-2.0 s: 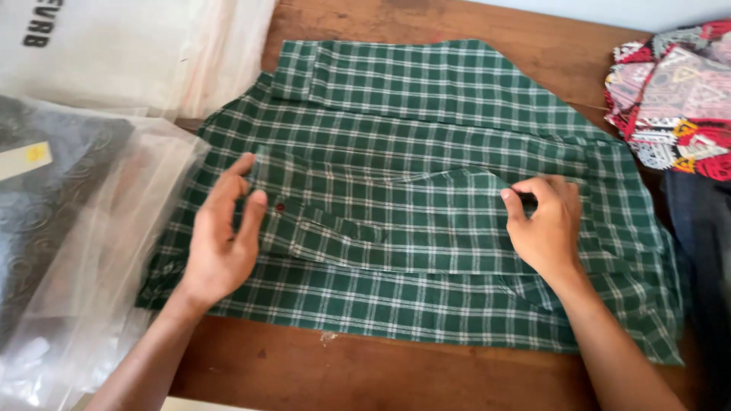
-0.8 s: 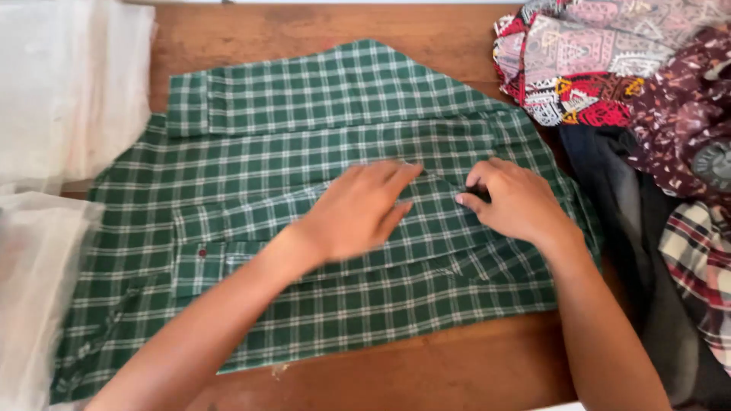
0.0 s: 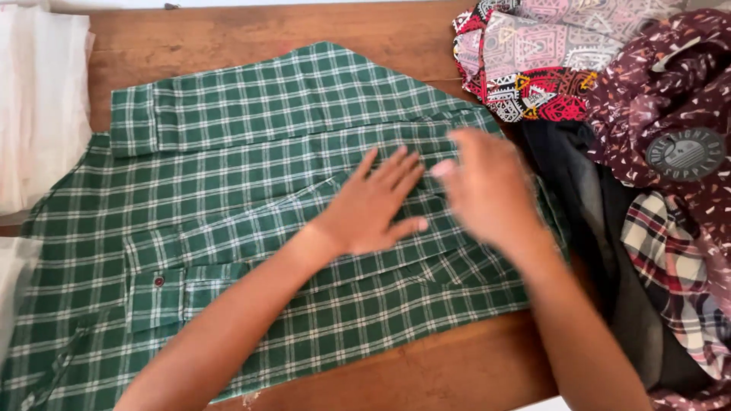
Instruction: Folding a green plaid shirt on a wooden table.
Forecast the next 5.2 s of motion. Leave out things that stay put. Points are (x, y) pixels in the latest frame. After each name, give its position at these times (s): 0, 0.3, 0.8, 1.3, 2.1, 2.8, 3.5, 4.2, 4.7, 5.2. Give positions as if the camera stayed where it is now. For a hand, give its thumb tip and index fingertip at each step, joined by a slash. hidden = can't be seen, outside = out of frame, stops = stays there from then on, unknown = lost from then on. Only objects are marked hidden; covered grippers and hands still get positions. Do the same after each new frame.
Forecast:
left hand: (431, 225)/(423, 170) (413, 228)/(402, 165) (446, 333)/(476, 278) (446, 303)/(435, 277) (309, 226)/(278, 163) (312, 218)/(287, 163) (291, 221)/(262, 168) (294, 190)/(255, 144) (281, 178)/(233, 143) (258, 174)/(219, 143)
right hand: (442, 168)/(451, 135) (412, 193)/(421, 139) (439, 170)/(449, 130) (397, 211)/(391, 161) (361, 253)/(345, 197) (319, 212)/(312, 158) (370, 160)/(378, 122) (337, 198)/(331, 154) (327, 198)/(324, 149) (377, 150)/(383, 119)

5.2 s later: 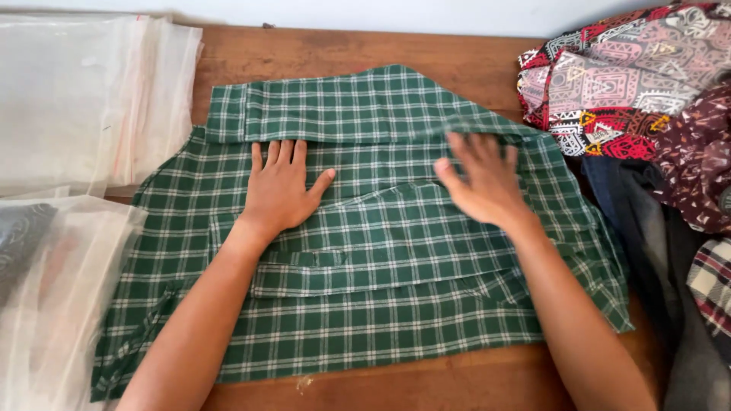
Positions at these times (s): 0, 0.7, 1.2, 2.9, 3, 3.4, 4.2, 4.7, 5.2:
green plaid shirt: (365, 232) (361, 232) (369, 227) hidden (380, 272) (357, 273) (354, 265) (347, 249) (354, 253)
left hand: (332, 174)/(302, 145) (320, 172)/(295, 142) (265, 155)/(252, 122) (259, 221)/(215, 242) (252, 193)/(243, 186) (304, 167)/(293, 175) (286, 200)/(276, 180) (296, 157)/(283, 143) (393, 270)/(394, 203)
right hand: (441, 164)/(449, 138) (467, 157)/(493, 152) (271, 140)/(267, 100) unknown

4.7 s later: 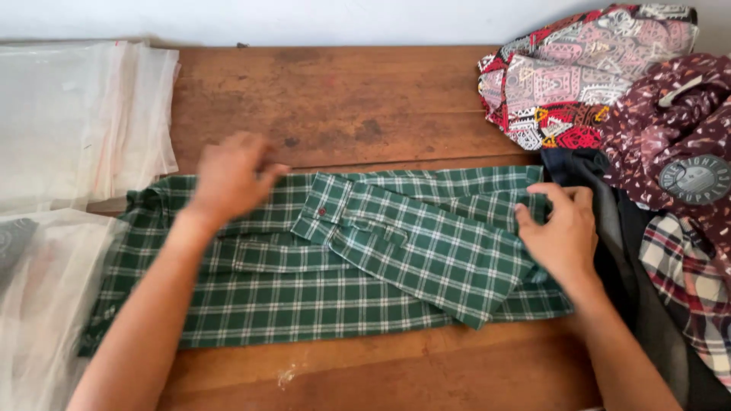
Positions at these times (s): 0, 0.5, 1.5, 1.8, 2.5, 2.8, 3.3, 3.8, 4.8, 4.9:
green plaid shirt: (337, 253) (344, 257) (350, 255) (354, 260) (346, 263) (344, 260) (341, 253) stops
left hand: (285, 168)/(271, 156) (380, 269)/(378, 206) (215, 199)/(175, 167) (169, 195)/(171, 164) (113, 179)/(110, 155) (151, 178)/(122, 161) (246, 199)/(226, 158) (309, 229)/(303, 176) (361, 226)/(307, 172) (386, 230)/(348, 168)
right hand: (523, 209)/(531, 191) (405, 290)/(401, 213) (453, 213)/(464, 167) (453, 215)/(463, 169) (455, 214)/(465, 170) (454, 216)/(463, 173) (459, 214)/(471, 174) (462, 228)/(469, 178) (467, 212)/(493, 169) (450, 220)/(461, 168)

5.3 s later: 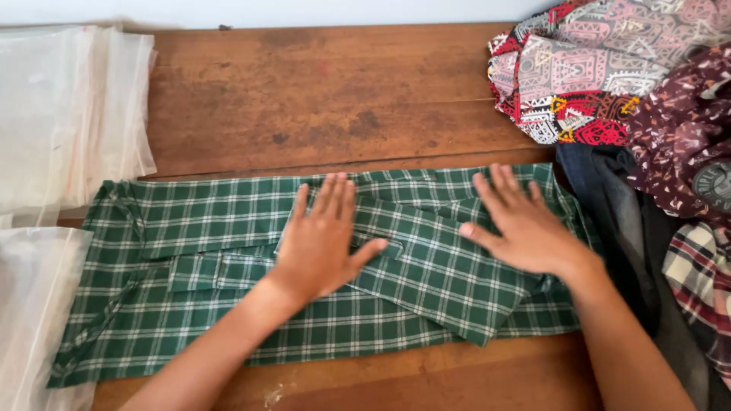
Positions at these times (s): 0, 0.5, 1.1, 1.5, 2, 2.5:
left hand: (389, 242)/(354, 181) (398, 249)/(380, 191) (256, 232)/(212, 183) (372, 241)/(356, 178) (525, 288)/(517, 217) (501, 303)/(500, 232)
right hand: (463, 228)/(477, 173) (439, 232)/(447, 179) (483, 208)/(496, 157) (551, 170)/(547, 140) (516, 192)/(521, 152) (498, 210)/(497, 164)

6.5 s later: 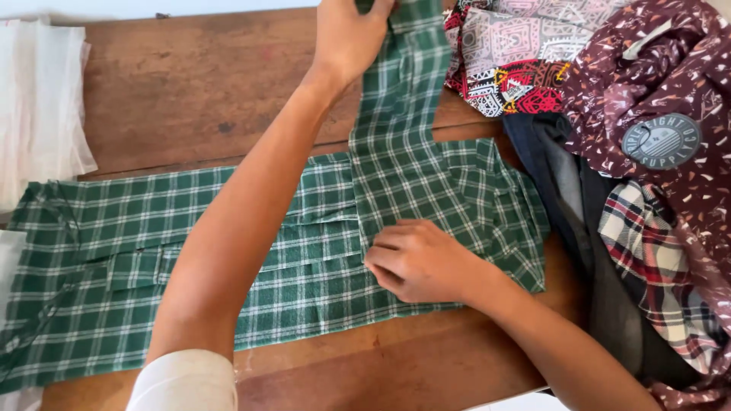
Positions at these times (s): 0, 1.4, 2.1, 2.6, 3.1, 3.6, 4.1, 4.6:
left hand: outside (353, 258)/(344, 193) (312, 257)/(292, 193) (268, 250)/(237, 192) (273, 250)/(238, 194) (297, 283)/(277, 217) (162, 230)/(100, 184) (262, 264)/(227, 202)
right hand: (370, 258)/(380, 265) (377, 239)/(374, 183) (367, 238)/(368, 179) (373, 178)/(387, 136) (353, 116)/(367, 78) (362, 233)/(375, 172) (362, 234)/(369, 177) (400, 216)/(407, 165)

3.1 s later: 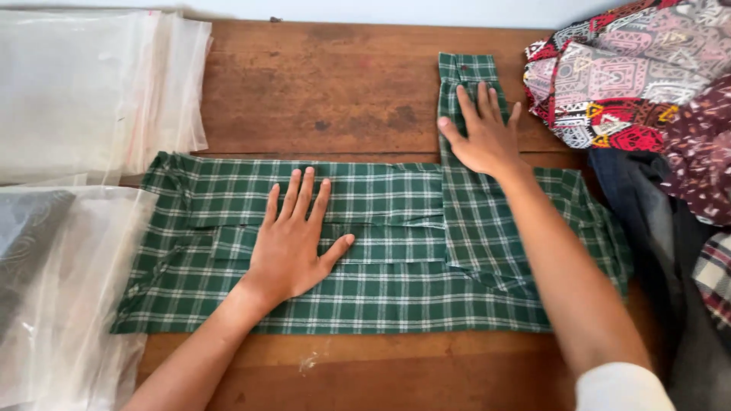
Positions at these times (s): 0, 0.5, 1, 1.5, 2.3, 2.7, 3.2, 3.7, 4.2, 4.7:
left hand: (356, 238)/(329, 183) (377, 272)/(364, 207) (266, 205)/(221, 159) (347, 249)/(323, 188) (471, 247)/(473, 189) (472, 249)/(472, 190) (473, 252)/(473, 191) (476, 253)/(469, 190) (362, 217)/(334, 162) (305, 208)/(267, 161)
right hand: (443, 121)/(460, 86) (439, 235)/(460, 177) (441, 235)/(453, 181) (478, 223)/(489, 175) (509, 205)/(544, 171) (504, 206)/(526, 158) (503, 204)/(523, 160) (492, 217)/(500, 170) (494, 215)/(507, 172) (442, 231)/(444, 180)

